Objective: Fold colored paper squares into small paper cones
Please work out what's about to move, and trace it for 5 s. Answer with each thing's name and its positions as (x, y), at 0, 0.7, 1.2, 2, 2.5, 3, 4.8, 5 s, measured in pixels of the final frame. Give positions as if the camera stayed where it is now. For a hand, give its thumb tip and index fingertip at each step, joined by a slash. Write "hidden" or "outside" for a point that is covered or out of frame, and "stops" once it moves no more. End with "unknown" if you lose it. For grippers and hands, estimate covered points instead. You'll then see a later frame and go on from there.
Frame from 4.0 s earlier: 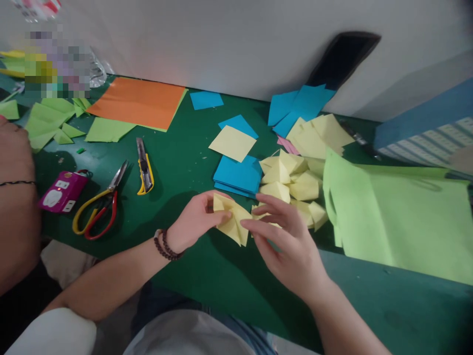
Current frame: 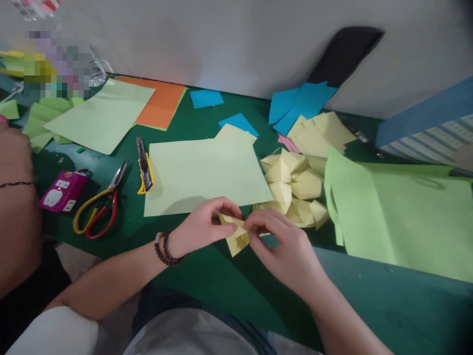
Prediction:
folded yellow paper cone: (236, 235) (233, 232) (230, 228) (226, 251) (226, 242) (240, 252) (237, 214) (283, 258)
large pale green paper sheet: (205, 176) (205, 176) (205, 176) (223, 182) (353, 193) (396, 211) (388, 194) (391, 193)
left hand: (234, 225)/(241, 217) (228, 226)/(242, 214) (226, 227)/(241, 220) (221, 250)/(238, 257) (223, 243)/(236, 246) (243, 248)/(254, 253) (236, 213)/(251, 206) (284, 256)/(329, 242)
right hand: (255, 228)/(247, 230) (249, 226)/(248, 229) (242, 233)/(243, 238) (287, 211)/(272, 201) (440, 254)/(428, 239) (390, 254)/(376, 227) (383, 193)/(420, 183) (420, 195)/(407, 191)

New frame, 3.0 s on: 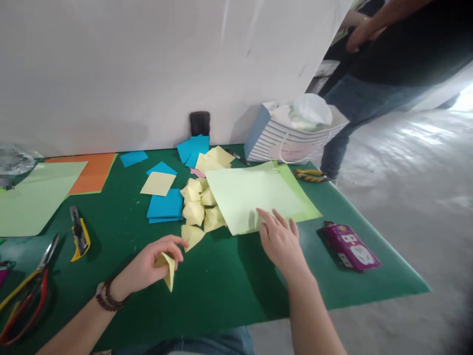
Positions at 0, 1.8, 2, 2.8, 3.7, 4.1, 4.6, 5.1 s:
folded yellow paper cone: (168, 269) (162, 240) (184, 257) (256, 246) (256, 245) (219, 250) (174, 232) (176, 235)
large pale green paper sheet: (253, 197) (254, 188) (256, 187) (253, 191) (245, 189) (248, 193) stops
yellow-handled pliers: (310, 176) (310, 176) (310, 176) (310, 176) (273, 192) stops
left hand: (171, 265)/(178, 265) (161, 240)/(171, 230) (187, 255)/(206, 233) (258, 244)/(257, 211) (256, 243)/(253, 212) (212, 247)/(224, 231) (173, 231)/(175, 225) (174, 229)/(177, 228)
right hand: (263, 224)/(255, 211) (248, 189)/(265, 177) (263, 184)/(262, 183) (309, 208)/(314, 197) (274, 199)/(273, 199) (239, 213)/(237, 199) (176, 227)/(175, 222) (182, 231)/(175, 226)

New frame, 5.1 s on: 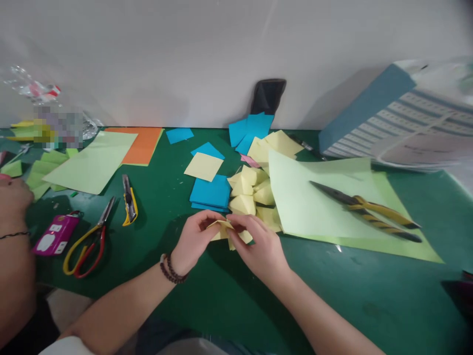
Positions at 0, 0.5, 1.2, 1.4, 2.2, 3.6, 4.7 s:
folded yellow paper cone: (224, 230) (223, 225) (221, 232) (218, 233) (232, 233) (240, 210) (240, 210)
yellow paper square: (203, 167) (203, 167) (203, 167) (203, 167) (203, 167) (204, 168) (200, 258)
left hand: (221, 223)/(224, 221) (220, 223)/(221, 218) (221, 222)/(224, 221) (223, 226)/(218, 223) (211, 211)/(219, 200) (198, 188)/(201, 178) (187, 275)/(187, 256)
right hand: (231, 227)/(225, 220) (232, 232)/(223, 230) (226, 236)/(225, 229) (231, 235)/(226, 236) (244, 234)/(245, 217) (243, 219)/(239, 215) (213, 261)/(208, 252)

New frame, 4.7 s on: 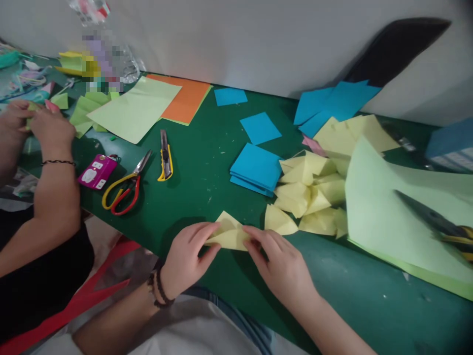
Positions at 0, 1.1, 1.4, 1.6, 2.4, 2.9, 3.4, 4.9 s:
left hand: (216, 244)/(220, 227) (208, 246)/(223, 242) (208, 245)/(223, 241) (208, 245)/(223, 238) (214, 242)/(223, 233) (215, 244)/(222, 233) (214, 245)/(221, 234) (210, 243)/(219, 237)
right hand: (248, 241)/(244, 230) (251, 237)/(237, 229) (253, 238)/(235, 226) (255, 239)/(236, 226) (250, 238)/(243, 228) (219, 288)/(214, 258) (239, 284)/(242, 270) (247, 249)/(256, 234)

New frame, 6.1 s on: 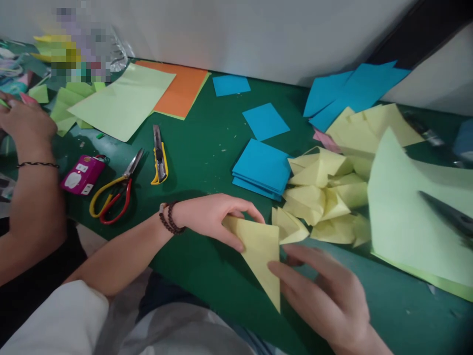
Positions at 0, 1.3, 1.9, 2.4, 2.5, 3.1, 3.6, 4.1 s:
yellow paper square: (259, 251) (248, 258) (228, 259) (229, 254) stops
left hand: (249, 255)/(265, 226) (221, 235)/(224, 249) (215, 282)/(210, 269) (213, 267)/(229, 252) (214, 269)/(230, 251) (217, 268)/(230, 250) (219, 260)/(224, 253) (220, 257)/(232, 236)
right hand: (283, 264)/(270, 260) (277, 283)/(260, 275) (247, 255)/(240, 246) (249, 251)/(236, 243) (248, 250)/(236, 242) (248, 249)/(236, 239) (250, 249)/(236, 238) (247, 251)/(242, 245)

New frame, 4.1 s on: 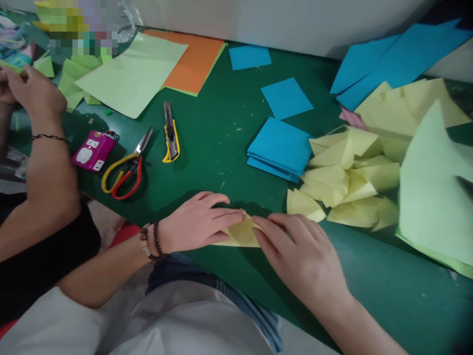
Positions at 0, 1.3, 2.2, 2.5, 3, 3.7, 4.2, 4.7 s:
yellow paper square: (242, 233) (248, 233) (247, 233) (248, 234) (248, 233) (246, 232) (235, 231) (254, 232)
left hand: (231, 234)/(244, 216) (229, 244)/(240, 222) (229, 245)/(239, 223) (228, 245)/(240, 223) (228, 244)/(239, 222) (227, 245)/(239, 222) (221, 227)/(236, 224) (221, 225)/(239, 224)
right hand: (261, 229)/(255, 223) (254, 274)/(250, 253) (273, 242)/(274, 232) (274, 242)/(276, 232) (278, 241)/(276, 232) (281, 237)/(276, 235) (238, 236)/(242, 242) (211, 243)/(216, 252)

